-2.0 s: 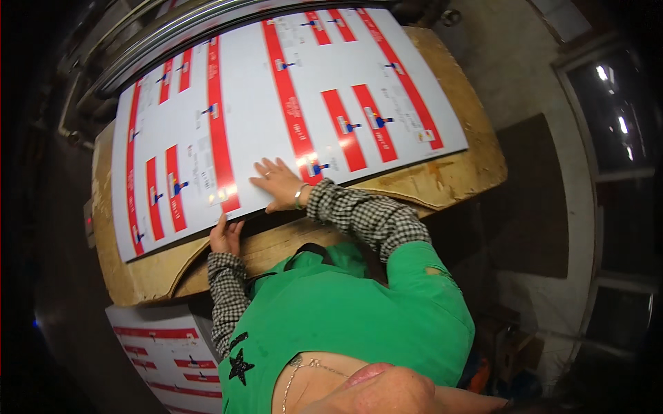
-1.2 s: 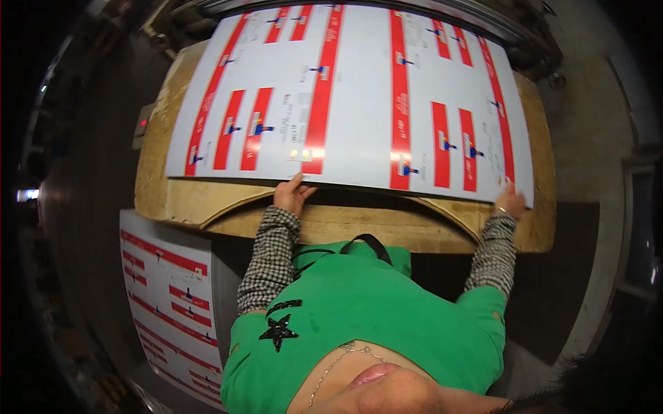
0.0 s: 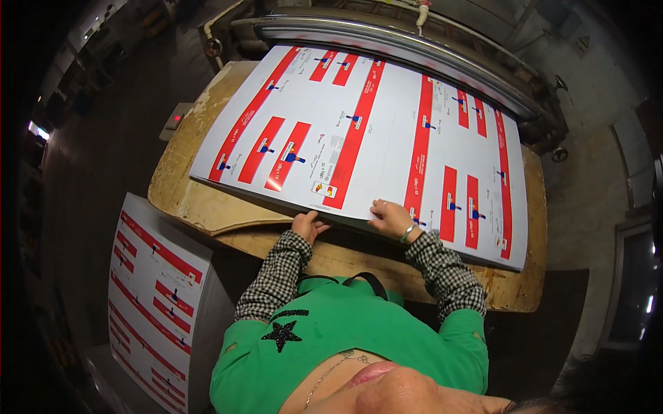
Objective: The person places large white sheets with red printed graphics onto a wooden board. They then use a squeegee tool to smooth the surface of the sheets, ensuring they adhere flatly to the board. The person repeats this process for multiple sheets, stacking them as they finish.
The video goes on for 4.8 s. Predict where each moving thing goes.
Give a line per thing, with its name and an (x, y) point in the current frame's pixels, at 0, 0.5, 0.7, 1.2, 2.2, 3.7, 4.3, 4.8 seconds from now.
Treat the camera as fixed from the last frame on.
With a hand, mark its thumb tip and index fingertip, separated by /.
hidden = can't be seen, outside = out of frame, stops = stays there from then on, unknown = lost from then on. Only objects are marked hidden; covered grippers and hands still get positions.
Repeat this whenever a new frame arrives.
white sheet with red printed graphics: (390, 129) (449, 102) (449, 102) hidden hidden hidden hidden hidden
white sheet with red printed graphics: hidden (427, 161) (427, 161) (427, 161) (394, 143) (386, 131) (406, 88) hidden
left hand: (317, 210)/(324, 209) (313, 208)/(316, 208) (315, 208)/(317, 205) (311, 208)/(314, 206) (300, 200)/(326, 205) (318, 207)/(325, 211) (313, 205)/(319, 210) (312, 204)/(319, 206)
right hand: (371, 219)/(377, 212) (351, 226)/(356, 195) (352, 231)/(357, 197) (449, 221)/(467, 215) (327, 213)/(320, 226) (366, 210)/(371, 204) (346, 207)/(356, 192) (485, 238)/(497, 241)

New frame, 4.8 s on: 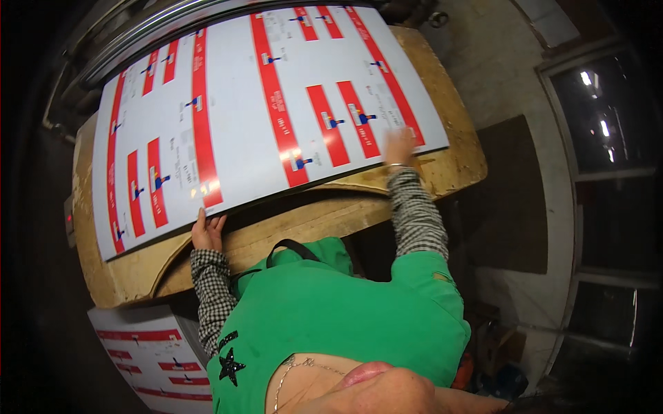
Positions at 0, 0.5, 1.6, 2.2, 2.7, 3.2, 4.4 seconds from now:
white sheet with red printed graphics: (236, 98) (236, 98) (234, 96) (216, 101) (203, 67) hidden hidden
left hand: (197, 213)/(205, 209) (193, 213)/(199, 208) (200, 222)/(199, 222) (206, 210)/(211, 207) (211, 209)/(216, 205) (214, 207)/(218, 204) (167, 199)/(153, 191)
right hand: (381, 131)/(397, 127) (349, 139)/(355, 129) (239, 202)/(237, 198) (244, 195)/(246, 189) (226, 188)/(228, 165) (250, 206)/(229, 179) (251, 209)/(233, 186)

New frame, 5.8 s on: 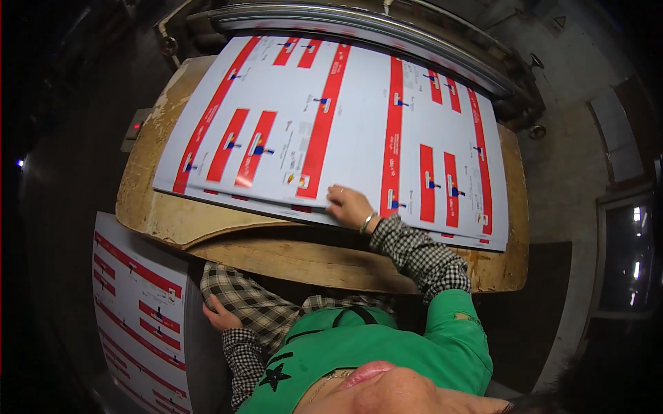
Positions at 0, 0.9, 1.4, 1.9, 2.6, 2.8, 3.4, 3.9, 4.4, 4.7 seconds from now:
white sheet with red printed graphics: hidden (360, 126) (360, 126) (362, 120) (360, 96) (365, 80) hidden hidden hidden hidden
right hand: (330, 209)/(332, 200) (429, 216)/(440, 207) (362, 219)/(379, 191) (357, 203)/(362, 199) (357, 166)/(366, 158) (313, 194)/(322, 172) (438, 208)/(448, 201) (338, 226)/(344, 195) (340, 221)/(344, 209) (346, 198)/(351, 199)

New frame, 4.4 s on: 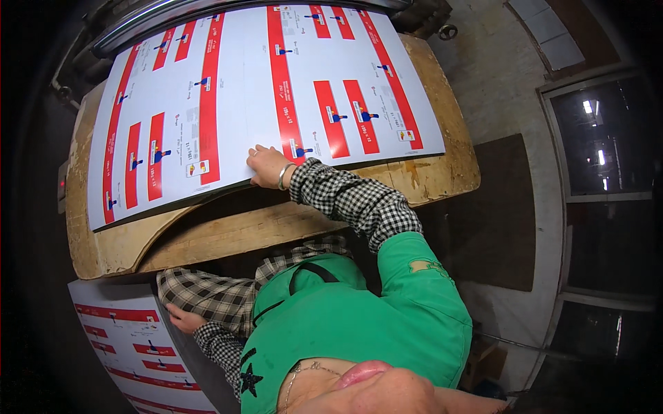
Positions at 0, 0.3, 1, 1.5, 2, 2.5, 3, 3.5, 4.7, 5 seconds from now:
white sheet with red printed graphics: (247, 83) (232, 79) (233, 48) hidden hidden hidden hidden hidden hidden hidden
white sheet with red printed graphics: hidden hidden (242, 85) (242, 85) (242, 85) (242, 85) (246, 80) (249, 54) hidden hidden
right hand: (256, 182)/(255, 168) (246, 156)/(254, 155) (251, 117)/(258, 106) (245, 183)/(246, 156) (336, 136)/(352, 126) (252, 185)/(250, 161) (251, 177)/(255, 169) (243, 126)/(254, 112) (261, 182)/(258, 148) (264, 181)/(260, 156)

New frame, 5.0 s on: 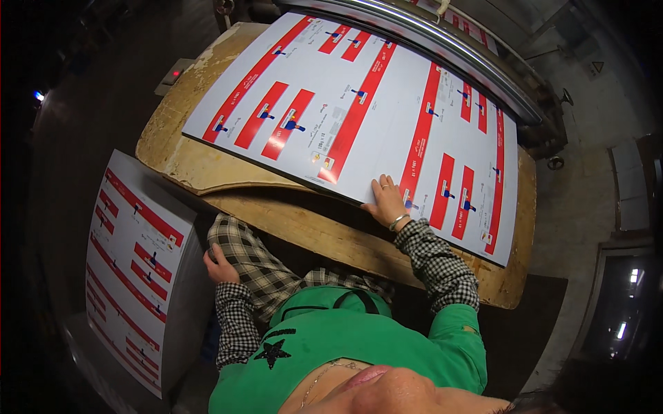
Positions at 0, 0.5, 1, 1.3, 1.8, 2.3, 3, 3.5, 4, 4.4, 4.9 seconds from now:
white sheet with red printed graphics: (394, 114) (396, 113) (399, 115) (395, 111) (410, 70) hidden hidden hidden hidden hidden hidden
right hand: (366, 205)/(375, 183) (373, 198)/(380, 197) (373, 202)/(381, 199) (369, 200)/(378, 196) (357, 186)/(371, 166) (360, 192)/(373, 176) (392, 199)/(417, 186) (406, 199)/(426, 189) (510, 237)/(488, 218) (383, 191)/(398, 178) (363, 196)/(370, 190)

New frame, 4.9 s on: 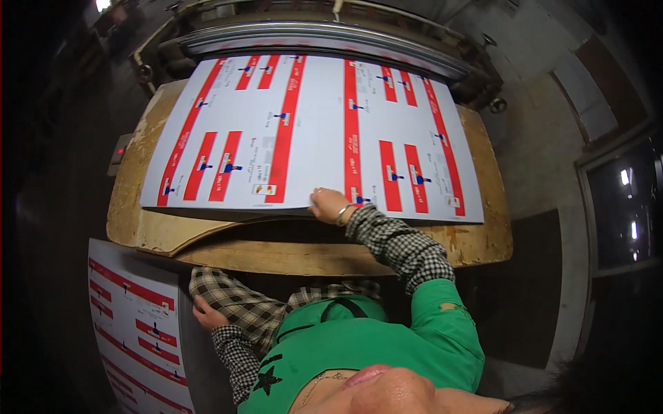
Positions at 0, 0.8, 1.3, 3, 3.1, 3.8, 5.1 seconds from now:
white sheet with red printed graphics: (319, 122) (318, 99) (316, 72) hidden hidden hidden hidden
left hand: (195, 296)/(194, 305) (201, 300)/(198, 308) (197, 299)/(195, 304) (205, 300)/(201, 302) (205, 300)/(201, 303) (244, 206)/(273, 193) (187, 252)/(196, 246)
right hand: (313, 210)/(318, 202) (315, 170)/(325, 159) (288, 219)/(298, 193) (247, 199)/(246, 198) (270, 188)/(269, 189) (234, 211)/(253, 189) (278, 233)/(277, 221)

